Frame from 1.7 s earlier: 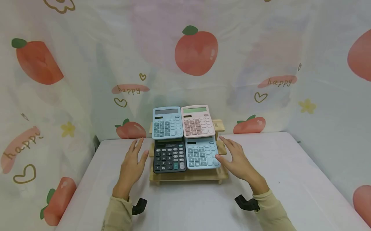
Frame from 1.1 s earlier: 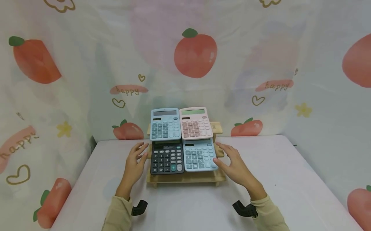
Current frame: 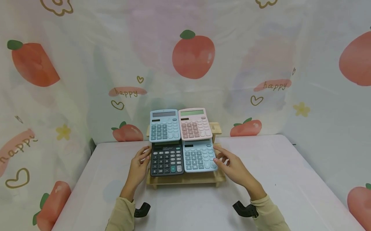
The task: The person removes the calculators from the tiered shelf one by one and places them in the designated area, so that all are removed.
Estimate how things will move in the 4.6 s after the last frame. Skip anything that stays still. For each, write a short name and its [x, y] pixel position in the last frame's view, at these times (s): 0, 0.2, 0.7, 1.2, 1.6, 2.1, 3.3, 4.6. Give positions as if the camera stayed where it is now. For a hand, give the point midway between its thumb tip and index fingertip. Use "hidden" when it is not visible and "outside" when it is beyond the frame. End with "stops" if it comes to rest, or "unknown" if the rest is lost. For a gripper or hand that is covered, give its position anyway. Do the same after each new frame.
light blue calculator: [199, 155] [199, 155] [200, 156] [201, 155] [205, 156] [217, 156] [238, 149] [235, 154]
right hand: [219, 153] [219, 152] [219, 152] [221, 151] [225, 152] [237, 152] [258, 147] [254, 153]

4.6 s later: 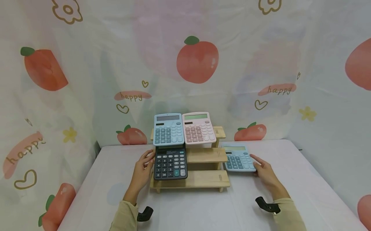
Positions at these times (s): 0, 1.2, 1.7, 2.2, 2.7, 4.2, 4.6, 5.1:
right hand: [258, 157] [259, 152] [250, 149] [232, 152] [224, 156] [192, 171] [195, 171] [196, 172]

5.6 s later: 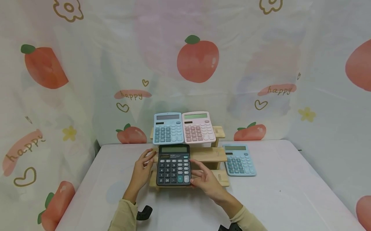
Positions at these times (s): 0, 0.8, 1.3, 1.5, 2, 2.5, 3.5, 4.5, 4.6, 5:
black calculator: [174, 166] [174, 168] [175, 171] [176, 171] [189, 165] [209, 153] [236, 141] [248, 141] [250, 141] [256, 141]
right hand: [196, 169] [195, 168] [197, 169] [199, 170] [214, 165] [233, 155] [259, 145] [271, 145] [272, 145] [278, 145]

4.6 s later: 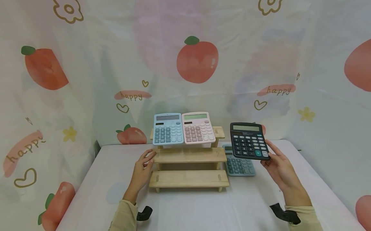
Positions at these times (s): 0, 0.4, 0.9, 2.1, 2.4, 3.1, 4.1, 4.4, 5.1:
black calculator: [249, 141] [256, 142] [262, 145] [267, 155] [266, 157] [268, 158] stops
right hand: [272, 145] [278, 145] [284, 147] [288, 159] [288, 160] [295, 164] [293, 163] stops

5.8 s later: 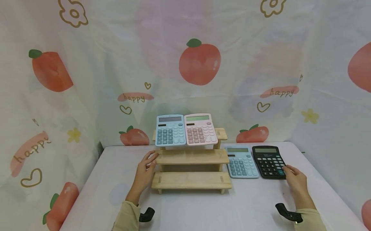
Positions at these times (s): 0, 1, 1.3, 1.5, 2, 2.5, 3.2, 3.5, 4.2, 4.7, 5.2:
right hand: [293, 165] [294, 161] [289, 157] [283, 156] [268, 154] [257, 152] [238, 147] [230, 144] [224, 139] stops

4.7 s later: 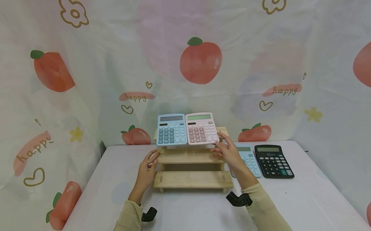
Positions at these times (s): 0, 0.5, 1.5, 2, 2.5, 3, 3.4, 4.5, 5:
pink calculator: [202, 128] [202, 128] [202, 129] [204, 128] [208, 128] [214, 130] [217, 131] [233, 145] [239, 152]
right hand: [224, 136] [223, 136] [223, 136] [225, 136] [230, 136] [236, 139] [240, 140] [257, 152] [264, 162]

